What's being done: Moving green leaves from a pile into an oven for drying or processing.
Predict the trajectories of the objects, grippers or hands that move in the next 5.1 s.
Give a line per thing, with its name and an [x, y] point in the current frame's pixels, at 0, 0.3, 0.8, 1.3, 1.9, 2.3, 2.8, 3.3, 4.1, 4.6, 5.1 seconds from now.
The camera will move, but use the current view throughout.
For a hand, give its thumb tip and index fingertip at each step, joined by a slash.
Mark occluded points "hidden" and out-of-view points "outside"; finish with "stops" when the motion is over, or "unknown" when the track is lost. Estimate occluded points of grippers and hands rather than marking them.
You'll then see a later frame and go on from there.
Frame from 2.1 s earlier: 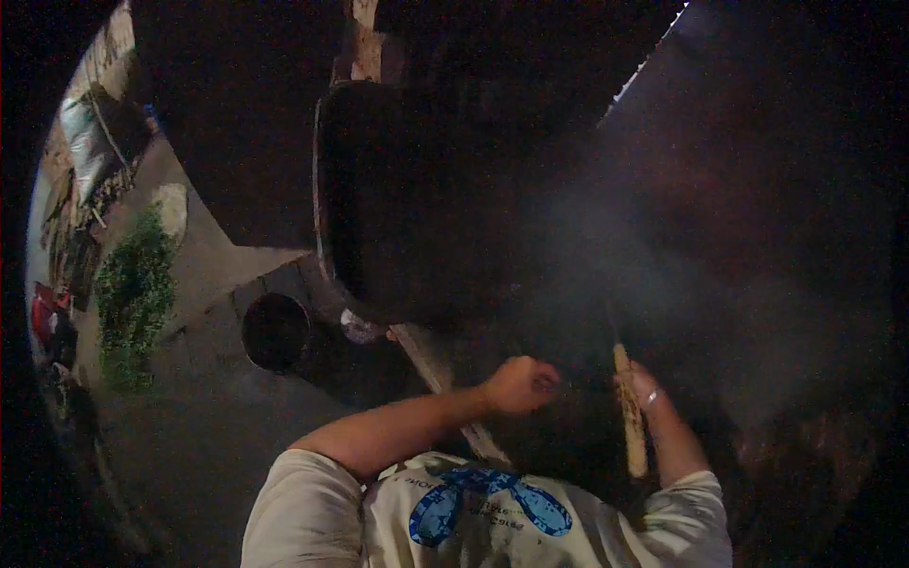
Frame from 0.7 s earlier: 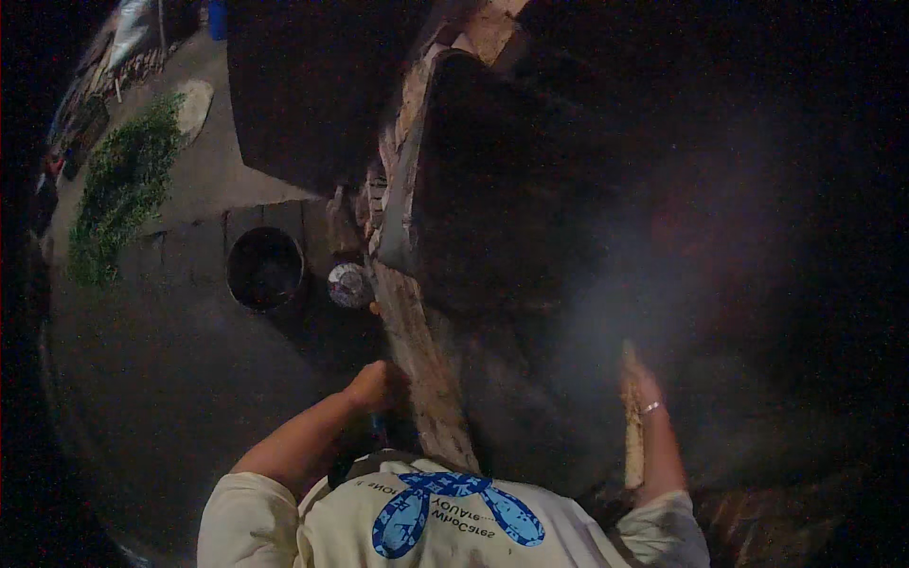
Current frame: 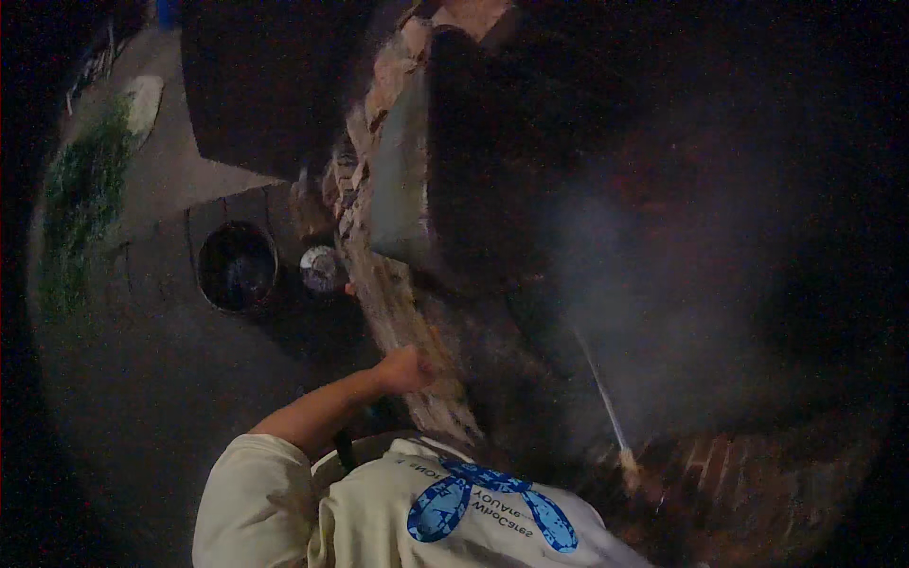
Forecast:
long metal spatula with wooden handle: [619, 437] [604, 403] [627, 365] [647, 457] [656, 368] [622, 411] [690, 345] [641, 360] [586, 437] [631, 380] [604, 333]
large brown scoop basket: [490, 170] [490, 170] [490, 170] [490, 170] [490, 170] [490, 170] [490, 170] [490, 170] [490, 170] [548, 208] [330, 328]
left hand: [428, 377]/[426, 376] [434, 397]/[432, 392] [410, 428]/[411, 415] [499, 428]/[502, 420] [614, 380]/[616, 360] [596, 398]/[597, 378] [623, 386]/[616, 370] [560, 361]/[559, 357] [505, 416]/[504, 410] [491, 221]/[465, 206] [224, 412]/[220, 387]
right hand: [618, 447]/[617, 449] [600, 419]/[603, 424] [626, 343]/[617, 348] [647, 473]/[643, 475] [658, 378]/[649, 376] [629, 423]/[615, 424] [690, 320]/[680, 316] [652, 325]/[645, 331] [603, 480]/[603, 478] [633, 360]/[624, 357] [599, 319]/[595, 329]

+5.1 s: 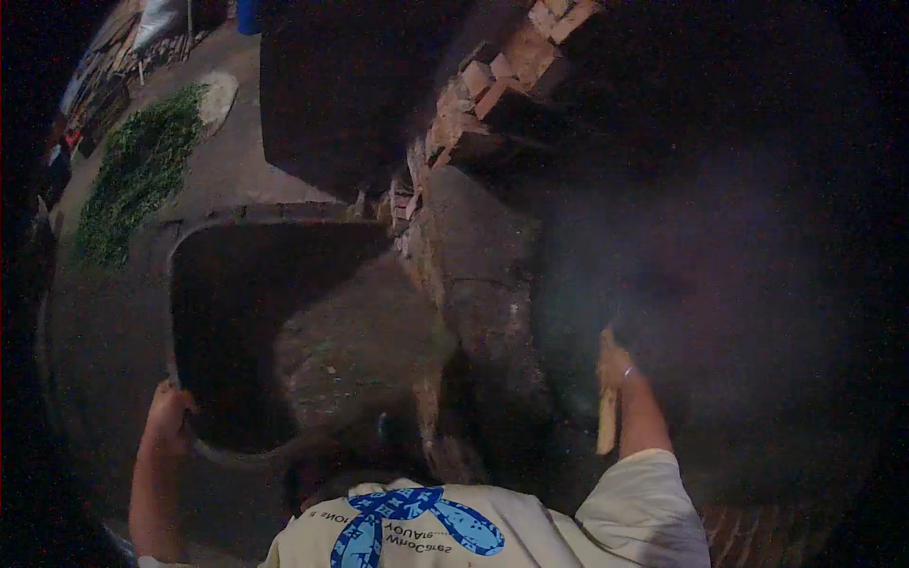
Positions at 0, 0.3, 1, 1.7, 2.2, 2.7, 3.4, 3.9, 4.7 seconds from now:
long metal spatula with wooden handle: [608, 362] [615, 429] [576, 399] [603, 464] hidden hidden hidden hidden hidden
large brown scoop basket: [305, 334] [221, 333] [230, 323] [214, 317] [116, 377] [61, 390] [87, 345] [102, 337] [101, 265]
left hand: [191, 400]/[192, 377] [182, 396]/[181, 391] [181, 412]/[182, 410] [167, 418]/[169, 413] [135, 464]/[130, 460] [80, 442]/[82, 451] [69, 366]/[75, 375] [82, 362]/[81, 364] [85, 291]/[86, 292]
right hand: [602, 347]/[598, 358] [609, 431]/[607, 439] [569, 383]/[569, 388] [602, 469]/[607, 474] [506, 365]/[508, 366] [157, 257]/[160, 258] [120, 356]/[126, 353] [130, 336]/[137, 335] [126, 252]/[132, 251]

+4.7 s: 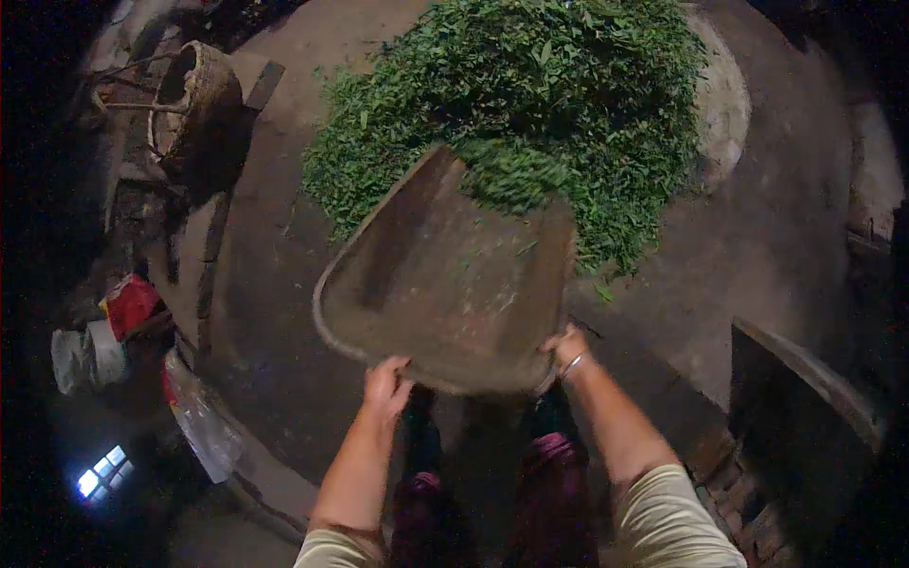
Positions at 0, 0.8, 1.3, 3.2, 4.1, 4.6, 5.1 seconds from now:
large brown scoop basket: [454, 284] [442, 263] stops
batch of chopped green leaves: [511, 128] [511, 128] [511, 128] [533, 174] [454, 287] [463, 248] [483, 226]
left hand: [405, 361]/[403, 353] [408, 340]/[416, 353] [414, 30]/[409, 33] [497, 58]/[497, 67] [376, 287]/[398, 272] [337, 119]/[339, 130] [474, 85]/[460, 69]
right hand: [543, 344]/[547, 326] [573, 256]/[575, 253] [584, 18]/[609, 20] [646, 120]/[640, 122] [451, 328]/[459, 306] [637, 181]/[637, 183] [602, 131]/[608, 131]

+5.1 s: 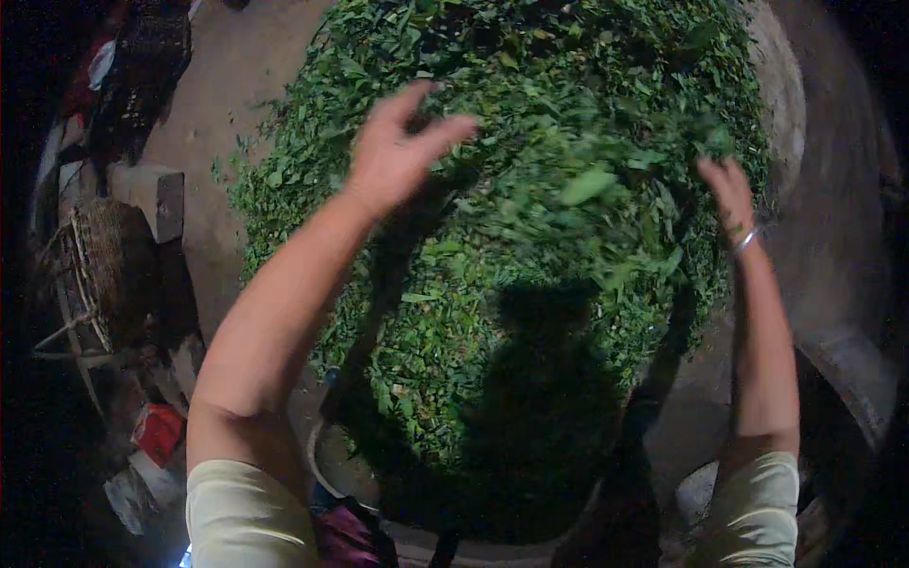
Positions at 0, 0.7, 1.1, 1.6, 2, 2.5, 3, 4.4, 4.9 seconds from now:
batch of chopped green leaves: [518, 291] [524, 272] [527, 282] [462, 454] [423, 428] [486, 340] [519, 303] [476, 435] [449, 435]
left hand: [460, 131]/[421, 93] [469, 111]/[463, 110] [510, 164]/[501, 171] [395, 471]/[381, 393] [396, 480]/[380, 436] [388, 184]/[368, 190] [515, 163]/[470, 137] [419, 502]/[413, 467] [456, 521]/[468, 491]
right hand: [696, 166]/[695, 153] [673, 139]/[665, 136] [623, 212]/[620, 188] [504, 472]/[508, 422] [476, 503]/[464, 453] [642, 227]/[664, 223] [607, 185]/[593, 177] [485, 496]/[497, 464] [493, 504]/[513, 469]

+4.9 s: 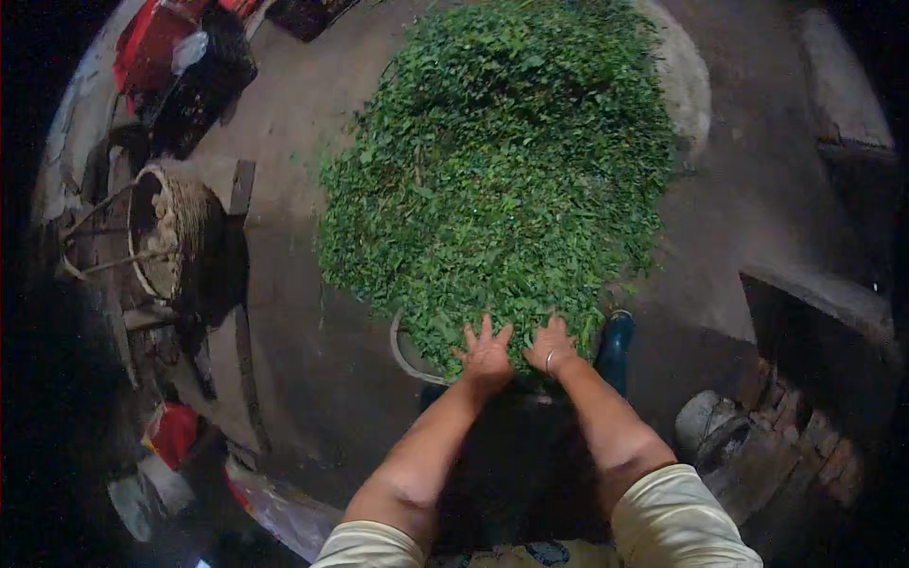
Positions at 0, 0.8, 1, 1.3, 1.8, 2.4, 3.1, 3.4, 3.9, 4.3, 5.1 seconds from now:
large brown scoop basket: [490, 327] [498, 318] [514, 312] [520, 335] [521, 332] [492, 322] [529, 335] [534, 320] [535, 283] [458, 292] [428, 341]
batch of chopped green leaves: [497, 277] [502, 292] [514, 292] [518, 315] [518, 307] [495, 301] [544, 320] [550, 307] [546, 278] [468, 279] [438, 337]
left hand: [505, 361]/[510, 332] [395, 291]/[377, 283] [404, 293]/[388, 288] [416, 337]/[406, 332] [406, 356]/[400, 344] [372, 324]/[354, 296] [453, 259]/[455, 242] [484, 248]/[490, 234] [470, 206]/[480, 197] [409, 209]/[412, 197] [343, 275]/[349, 261]
right hand: [527, 355]/[535, 328] [581, 316]/[578, 316] [582, 310]/[580, 308] [619, 339]/[619, 338] [611, 344]/[611, 336] [580, 339]/[577, 334] [612, 372]/[609, 367] [615, 372]/[613, 366] [604, 339]/[602, 336] [539, 346]/[552, 337] [531, 385]/[545, 372]

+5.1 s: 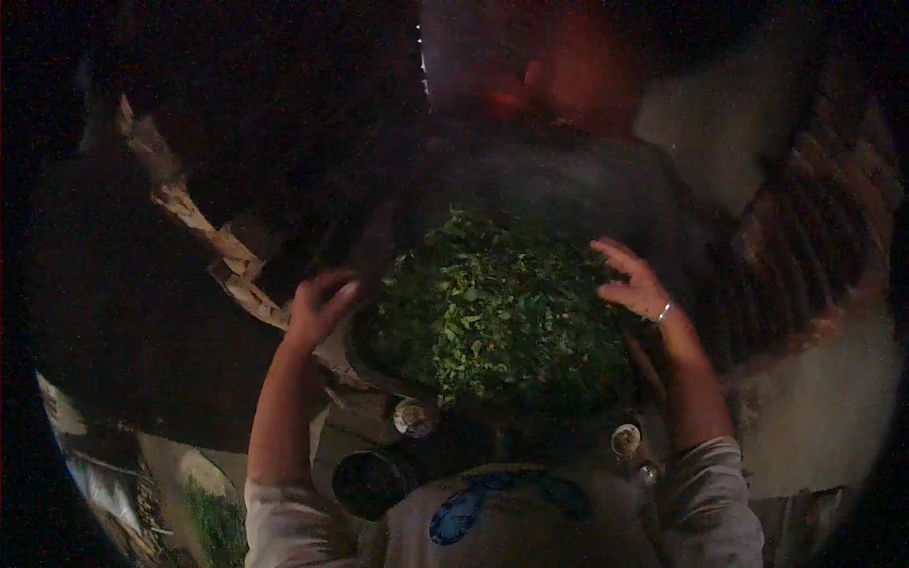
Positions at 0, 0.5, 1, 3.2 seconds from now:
large brown scoop basket: [490, 327] [503, 334] [471, 291] [90, 395]
batch of chopped green leaves: [494, 310] [502, 322] [474, 239] hidden
left hand: [359, 288]/[360, 280] [341, 343]/[372, 341] [324, 218]/[338, 234] [91, 413]/[92, 411]
right hand: [619, 290]/[613, 270] [651, 340]/[631, 340] [634, 258]/[617, 256] [79, 360]/[79, 357]

